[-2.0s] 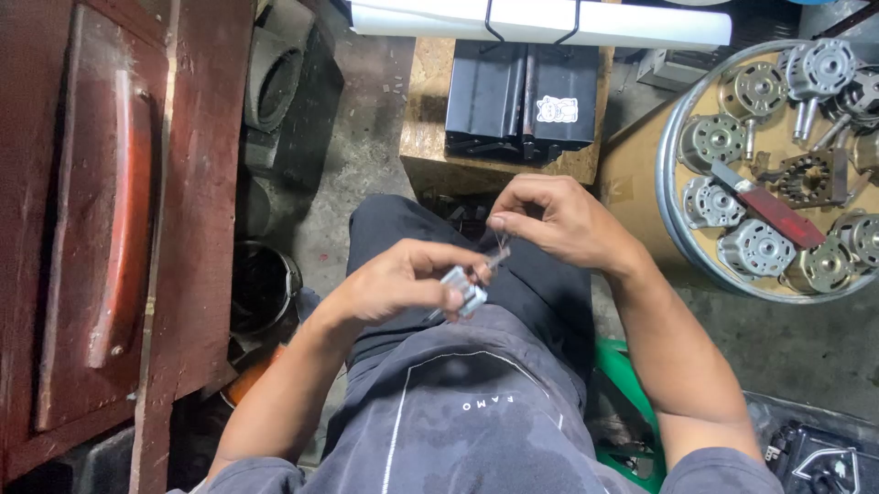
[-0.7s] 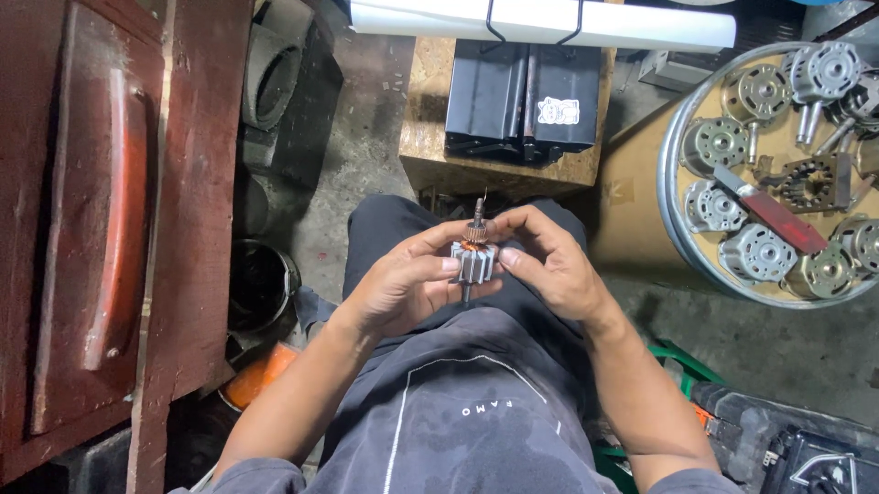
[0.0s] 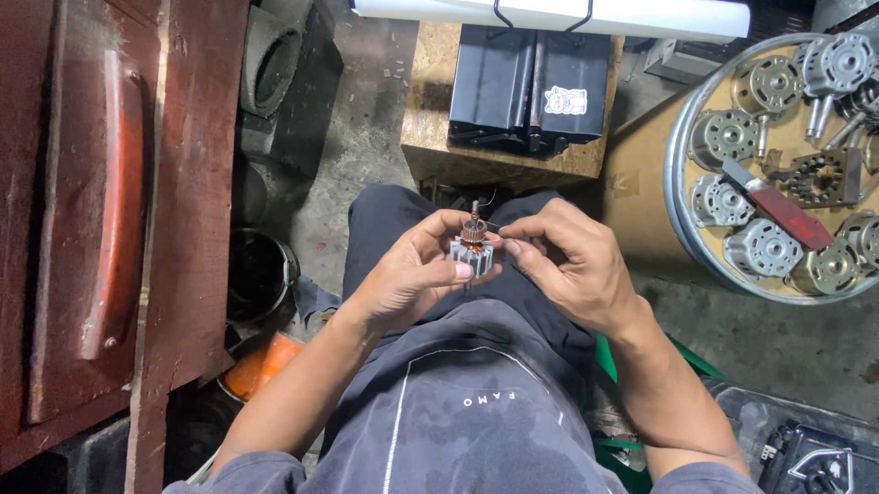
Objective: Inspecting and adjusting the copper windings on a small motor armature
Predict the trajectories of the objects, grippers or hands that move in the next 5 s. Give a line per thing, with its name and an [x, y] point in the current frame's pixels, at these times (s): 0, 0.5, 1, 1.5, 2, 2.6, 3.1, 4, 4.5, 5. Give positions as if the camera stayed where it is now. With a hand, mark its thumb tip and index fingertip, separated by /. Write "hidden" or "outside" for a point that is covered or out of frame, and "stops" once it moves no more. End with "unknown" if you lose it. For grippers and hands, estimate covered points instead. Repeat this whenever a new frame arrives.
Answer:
left hand: [470, 269]/[476, 222] [469, 269]/[480, 218] [463, 264]/[474, 215] [459, 267]/[474, 214] [464, 269]/[483, 220] [460, 257]/[480, 209] [468, 263]/[487, 217] [464, 260]/[490, 212] [472, 264]/[481, 210] [472, 253]/[477, 200]
right hand: [510, 243]/[504, 237] [514, 249]/[502, 242] [514, 259]/[500, 253] [512, 284]/[502, 246] [500, 274]/[487, 252] [508, 278]/[490, 240] [515, 276]/[499, 244] [511, 274]/[527, 239] [519, 254]/[507, 245] [517, 255]/[504, 249]

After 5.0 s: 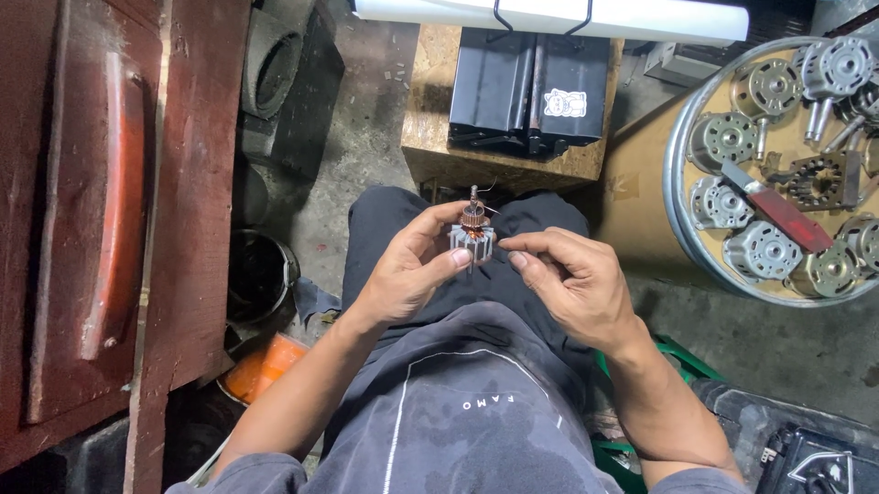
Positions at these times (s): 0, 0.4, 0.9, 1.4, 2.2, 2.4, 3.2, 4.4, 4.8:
small motor armature with copper windings: [472, 237] [471, 236] [470, 224] [460, 228] [473, 215] [476, 214] [484, 230] [487, 248] [482, 249]
left hand: [472, 254]/[476, 202] [472, 252]/[473, 200] [459, 225]/[468, 196] [461, 222]/[454, 211] [457, 210]/[472, 196] [463, 209]/[476, 201] [487, 220]/[481, 223] [477, 269]/[485, 218] [467, 268]/[481, 219]
right hand: [516, 257]/[503, 251] [518, 257]/[505, 251] [500, 263]/[482, 252] [485, 271]/[476, 259] [501, 257]/[495, 239] [511, 248]/[499, 236] [511, 215]/[506, 212] [516, 233]/[533, 238] [518, 234]/[534, 242]

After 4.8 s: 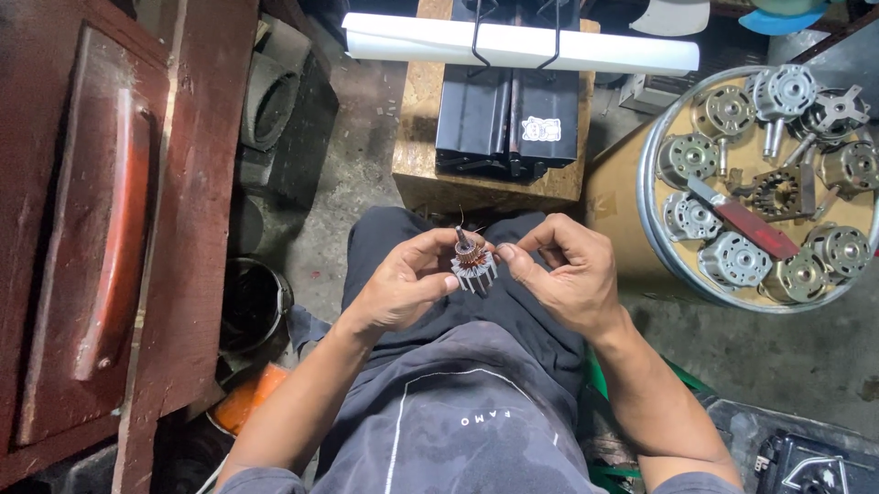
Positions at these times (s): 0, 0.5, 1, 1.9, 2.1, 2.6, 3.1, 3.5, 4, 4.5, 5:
small motor armature with copper windings: [472, 265] [466, 263] [458, 230] [467, 236] [470, 236] [468, 243] [473, 253] [474, 253] [473, 250] stops
left hand: [459, 283]/[470, 237] [450, 280]/[468, 236] [438, 241]/[462, 206] [446, 238]/[466, 227] [445, 237]/[470, 228] [450, 230]/[478, 232] [457, 239]/[482, 235] [462, 242]/[470, 243] [467, 250]/[467, 241] [463, 257]/[477, 233] [450, 253]/[477, 230]
right hand: [505, 249]/[520, 257] [499, 254]/[512, 260] [497, 255]/[487, 249] [496, 240]/[485, 237] [492, 238]/[485, 233] [487, 231]/[487, 229] [484, 224]/[486, 219] [486, 219]/[486, 217] stops

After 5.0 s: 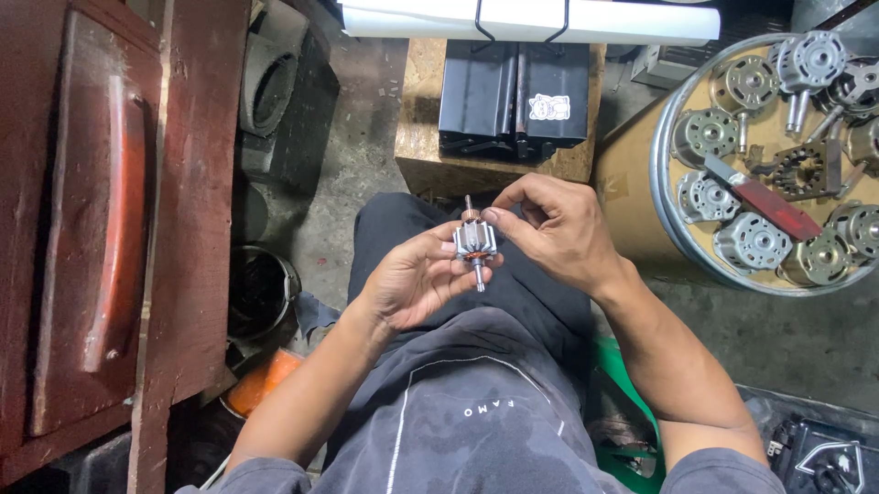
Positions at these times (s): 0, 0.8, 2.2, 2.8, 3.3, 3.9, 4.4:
small motor armature with copper windings: [474, 240] [475, 251] [461, 226] [463, 223] [465, 240] [469, 248] [474, 251]
left hand: [452, 247]/[480, 223] [460, 275]/[473, 226] [440, 240]/[466, 197] [442, 229]/[463, 205] [454, 232]/[464, 230] [466, 237]/[467, 237] [478, 261]/[472, 228]
right hand: [493, 212]/[495, 211] [505, 231]/[510, 231] [504, 244]/[491, 239] [498, 243]/[484, 241] [481, 244]/[481, 237] [486, 222]/[486, 219] [487, 226]/[489, 227]

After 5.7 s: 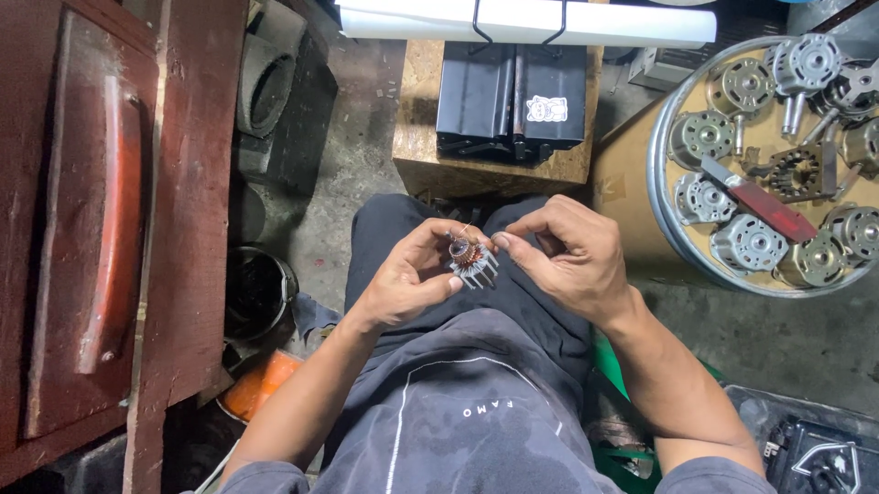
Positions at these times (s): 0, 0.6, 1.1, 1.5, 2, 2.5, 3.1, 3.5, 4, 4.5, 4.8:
small motor armature with copper windings: [472, 263] [472, 266] [458, 257] [447, 237] [455, 224] [463, 228] [468, 250] [472, 253] [476, 251] [475, 255] [474, 262]
left hand: [465, 283]/[468, 240] [460, 287]/[466, 243] [440, 269]/[454, 223] [428, 247]/[450, 205] [433, 231]/[458, 197] [441, 226]/[461, 214] [457, 240]/[461, 238] [466, 245]/[468, 240] [484, 270]/[475, 227] [466, 280]/[475, 235] [464, 284]/[470, 237]
right hand: [503, 235]/[508, 236] [499, 236]/[508, 235] [499, 247]/[503, 248] [493, 254]/[490, 253] [493, 255]/[487, 254] [492, 242]/[481, 239] [487, 234]/[484, 234] [487, 225]/[488, 226] [493, 222]/[497, 225] [505, 230]/[523, 235] [506, 231]/[523, 236]

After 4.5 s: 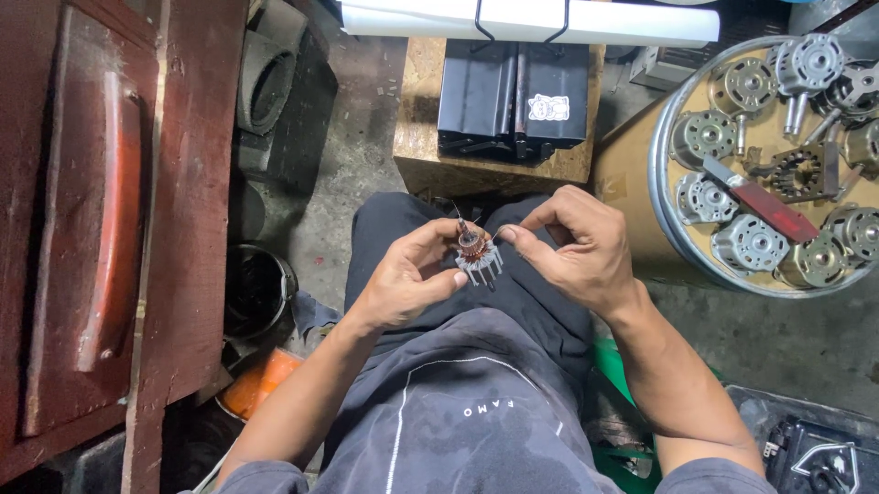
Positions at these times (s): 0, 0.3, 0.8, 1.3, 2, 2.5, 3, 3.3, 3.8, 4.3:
small motor armature with copper windings: [477, 255] [476, 262] [466, 261] [454, 226] [462, 228] [465, 244] [473, 253] [473, 251] [472, 256] [461, 251]
left hand: [467, 281]/[476, 235] [465, 284]/[472, 238] [455, 283]/[463, 228] [435, 236]/[457, 202] [449, 226]/[461, 209] [465, 239]/[461, 229] [477, 264]/[473, 233] [471, 276]/[470, 227] [463, 279]/[469, 232] [447, 265]/[458, 220]
right hand: [507, 231]/[525, 236] [508, 232]/[525, 236] [506, 241]/[520, 249] [497, 254]/[492, 248] [494, 244]/[480, 240] [490, 236]/[488, 238] [487, 222]/[493, 224] [497, 223]/[518, 229] [502, 222]/[525, 231] [502, 238]/[518, 247]

